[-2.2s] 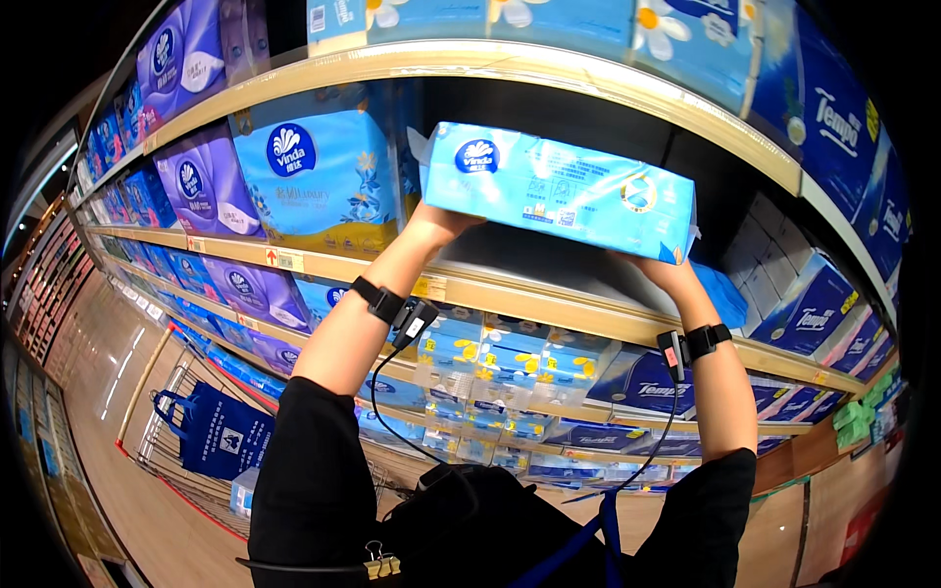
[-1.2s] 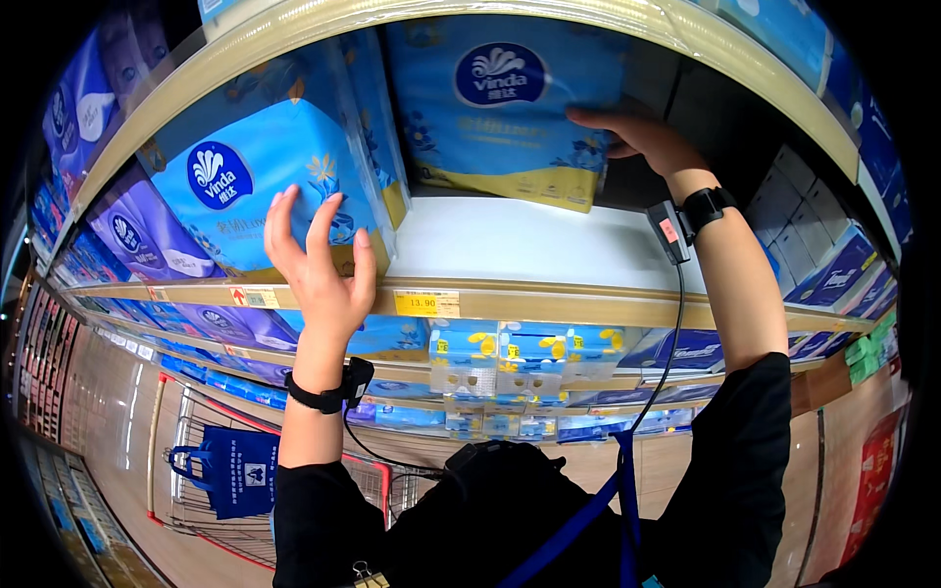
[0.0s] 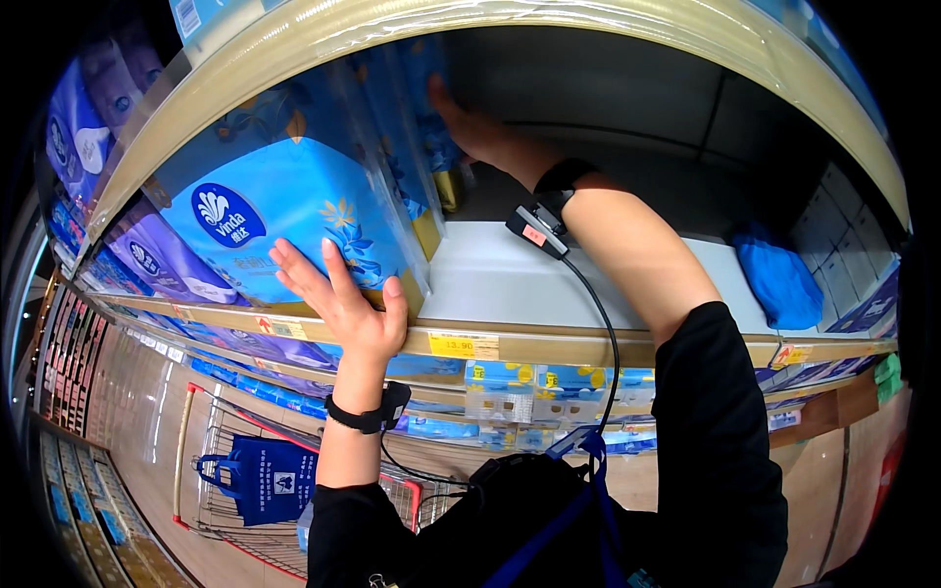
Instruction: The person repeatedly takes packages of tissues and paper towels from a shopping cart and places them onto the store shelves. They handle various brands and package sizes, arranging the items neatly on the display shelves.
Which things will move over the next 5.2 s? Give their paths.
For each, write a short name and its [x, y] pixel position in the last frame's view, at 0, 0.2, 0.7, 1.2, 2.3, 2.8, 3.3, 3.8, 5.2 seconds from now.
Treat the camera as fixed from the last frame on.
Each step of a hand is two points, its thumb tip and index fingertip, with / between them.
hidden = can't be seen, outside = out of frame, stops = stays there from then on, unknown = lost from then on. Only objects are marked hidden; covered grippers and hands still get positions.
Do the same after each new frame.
Tempo daisy-print tissue pack: hidden hidden hidden hidden [336, 529] [336, 529] [336, 518] [296, 530] [697, 231]
left hand: [393, 276]/[326, 237] [391, 278]/[323, 239] [393, 274]/[328, 237] [398, 273]/[329, 236] [404, 508]/[396, 500] [365, 541]/[355, 544] [342, 530]/[341, 531] [264, 551]/[271, 553] [654, 286]/[625, 223]
right hand: [429, 82]/[438, 94] [420, 78]/[425, 94] [407, 121]/[407, 77] [420, 117]/[413, 94] [478, 485]/[452, 468] [471, 508]/[468, 494] [457, 494]/[460, 485] [406, 521]/[382, 477] [699, 276]/[721, 215]

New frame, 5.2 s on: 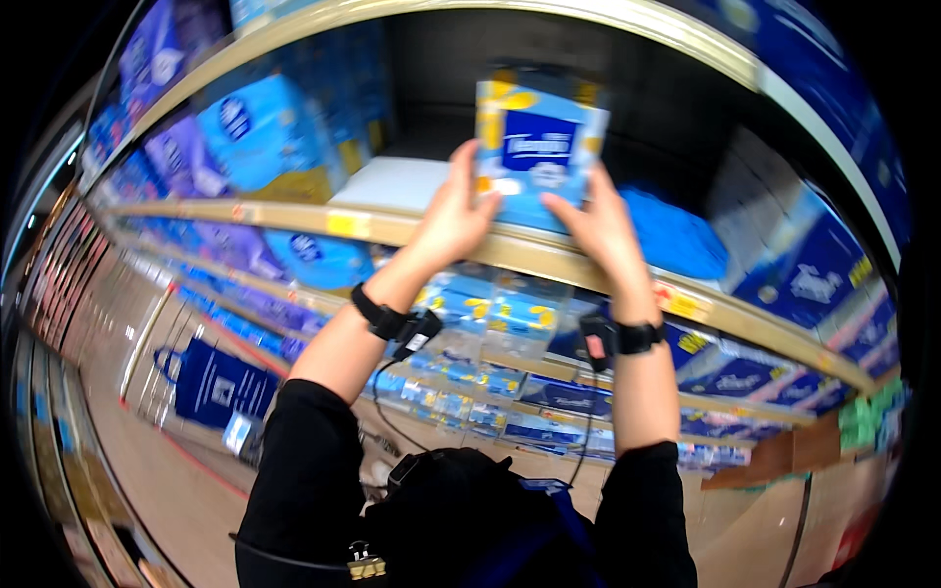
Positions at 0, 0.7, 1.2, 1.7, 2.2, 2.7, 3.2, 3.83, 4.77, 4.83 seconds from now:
Tempo daisy-print tissue pack: [538, 151] [528, 157] [528, 157] [528, 157] [528, 157] [528, 157] [528, 157] [532, 151] [419, 139] [417, 141]
Tempo daisy-print tissue pack: [243, 434] [243, 434] [252, 435] [255, 434] [226, 415] [219, 362] [316, 292] [667, 165] [524, 142] [522, 143]
wire shopping cart with red trim: [213, 390] [213, 390] [217, 401] [231, 405] [228, 405] [213, 401] stops
left hand: [504, 196]/[480, 146] [256, 440]/[264, 441] [250, 445]/[265, 453] [256, 445]/[260, 443] [220, 419]/[224, 424] [223, 448]/[225, 444] [288, 392]/[292, 350] [509, 158]/[459, 128] [410, 150]/[383, 134] [408, 151]/[381, 133]
right hand: [555, 199]/[588, 155] [335, 390]/[336, 384] [303, 400]/[308, 397] [317, 403]/[326, 401] [311, 391]/[317, 397] [231, 352]/[227, 358] [380, 376]/[418, 237] [649, 221]/[745, 180] [525, 163]/[557, 133] [525, 163]/[557, 131]

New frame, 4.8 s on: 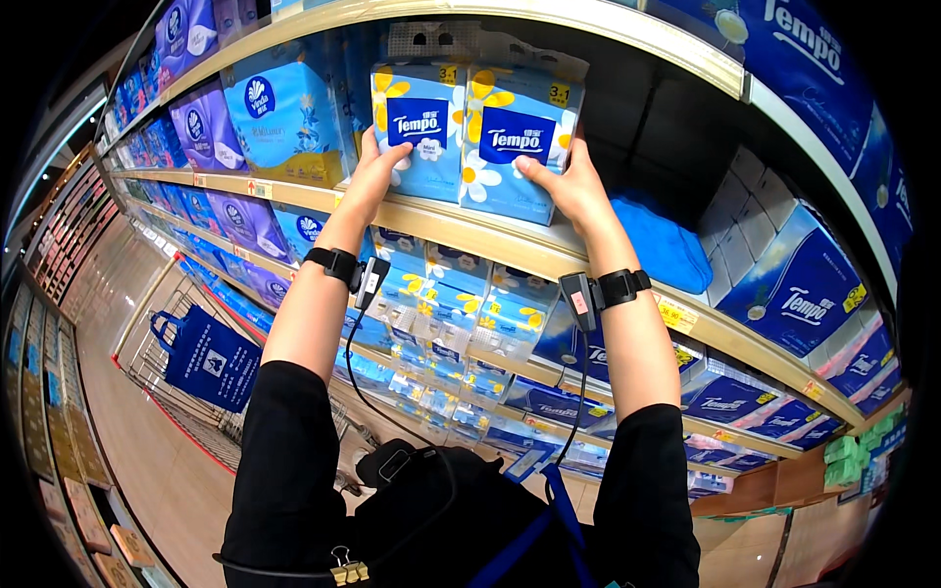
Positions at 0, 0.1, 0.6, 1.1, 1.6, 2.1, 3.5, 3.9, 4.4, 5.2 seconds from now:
Tempo daisy-print tissue pack: [273, 440] [273, 440] [273, 440] [273, 440] [273, 440] [286, 445] [264, 409] [272, 378] [547, 281] [743, 320]
left hand: [409, 142]/[386, 126] [407, 143]/[384, 125] [404, 152]/[382, 126] [383, 175]/[374, 149] [258, 425]/[263, 424] [289, 442]/[277, 450] [251, 412]/[256, 412] [224, 373]/[224, 380] [419, 247]/[430, 240] [633, 243]/[625, 231]
right hand: [516, 161]/[551, 137] [516, 161]/[551, 135] [524, 160]/[556, 134] [540, 166]/[552, 150] [359, 322]/[357, 322] [287, 351]/[288, 356] [330, 377]/[337, 369] [297, 409]/[294, 329] [547, 353]/[629, 279] [691, 366]/[721, 341]

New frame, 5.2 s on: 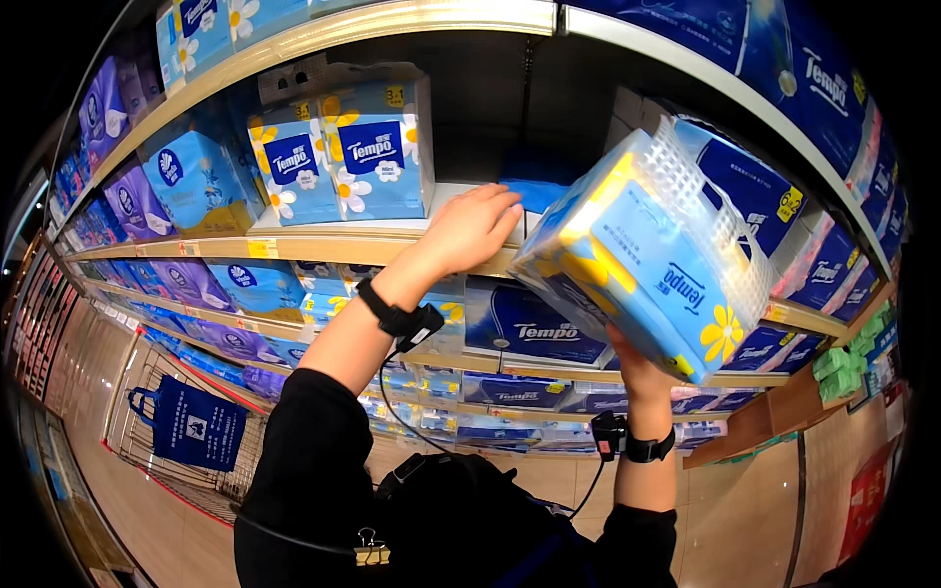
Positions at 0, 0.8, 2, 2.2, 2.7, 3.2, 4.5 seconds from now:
Tempo daisy-print tissue pack: [644, 257] [490, 130] [485, 156] [489, 156] [487, 155] [472, 158] [481, 153]
blue cloth: [535, 194] [535, 194] [535, 194] [535, 194] [535, 194] [535, 194] [617, 215]
left hand: [517, 214]/[513, 204] [416, 243]/[418, 231] [307, 189]/[292, 164] [307, 188]/[293, 162] [293, 179]/[293, 167] [287, 185]/[283, 175] [277, 312]/[278, 305]
right hand: [599, 318]/[622, 285] [488, 167]/[561, 106] [497, 143]/[533, 121] [496, 149]/[528, 131] [478, 184]/[508, 162] [486, 199]/[513, 160] [653, 222]/[687, 209]

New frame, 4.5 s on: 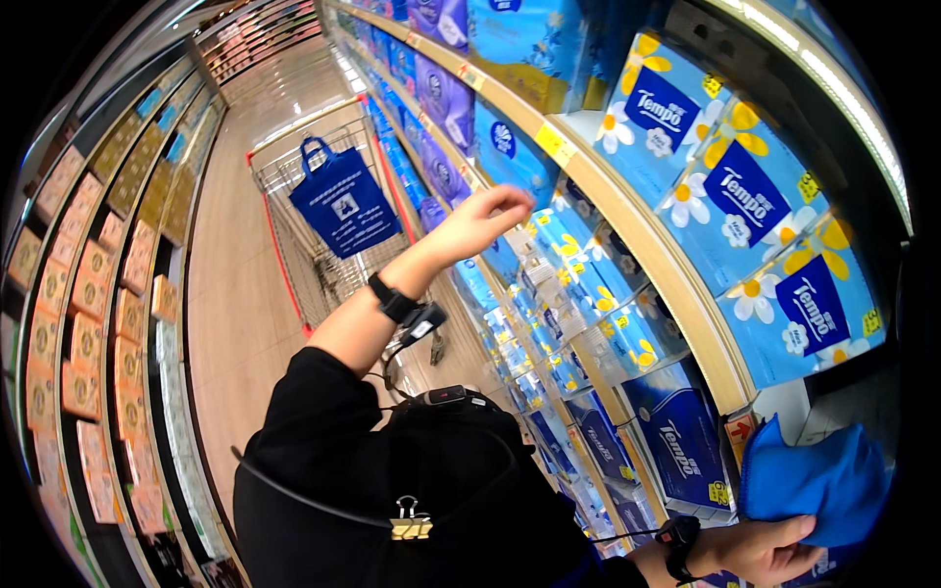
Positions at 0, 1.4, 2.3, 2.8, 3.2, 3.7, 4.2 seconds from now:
blue cloth: [812, 478] [355, 248] stops
wire shopping cart with red trim: [338, 220] [328, 226] [331, 213] [323, 178] [325, 160] [323, 152] [327, 132]
left hand: [522, 211]/[526, 205] [324, 330]/[313, 322] [309, 314]/[304, 317] [294, 261]/[290, 264] [292, 239]/[288, 242] [289, 233]/[283, 234] [291, 209]/[284, 215]
right hand: [814, 519]/[829, 528] [432, 276]/[439, 290] [411, 254]/[418, 263] [394, 216]/[403, 224] [384, 196]/[390, 205] [374, 178]/[381, 187] [380, 165]/[385, 172]

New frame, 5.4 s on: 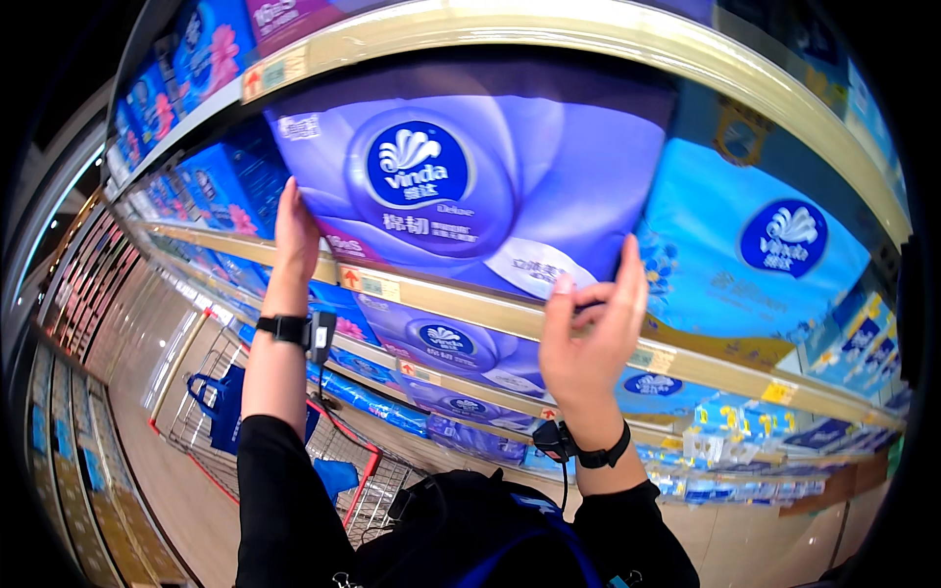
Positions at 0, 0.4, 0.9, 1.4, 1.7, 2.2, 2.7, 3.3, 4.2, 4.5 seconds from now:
large purple Vinda tissue pack: [463, 184] [458, 188] [454, 183] [464, 179] [462, 181] [455, 181] [443, 177] [420, 188] [285, 374] [188, 414]
left hand: [291, 180]/[319, 170] [276, 186]/[325, 178] [274, 178]/[307, 161] [390, 114]/[357, 70] [391, 96]/[365, 72] [388, 131]/[336, 97] [310, 174]/[294, 141] [236, 211]/[253, 180] [132, 433]/[136, 360] [120, 491]/[122, 443]
right hand: [564, 283]/[633, 241] [583, 273]/[642, 237] [594, 262]/[644, 222] [601, 245]/[642, 218] [617, 246]/[644, 227] [611, 248]/[643, 225] [588, 271]/[656, 227] [564, 312]/[676, 236] [419, 335]/[425, 248] [227, 357]/[235, 282]

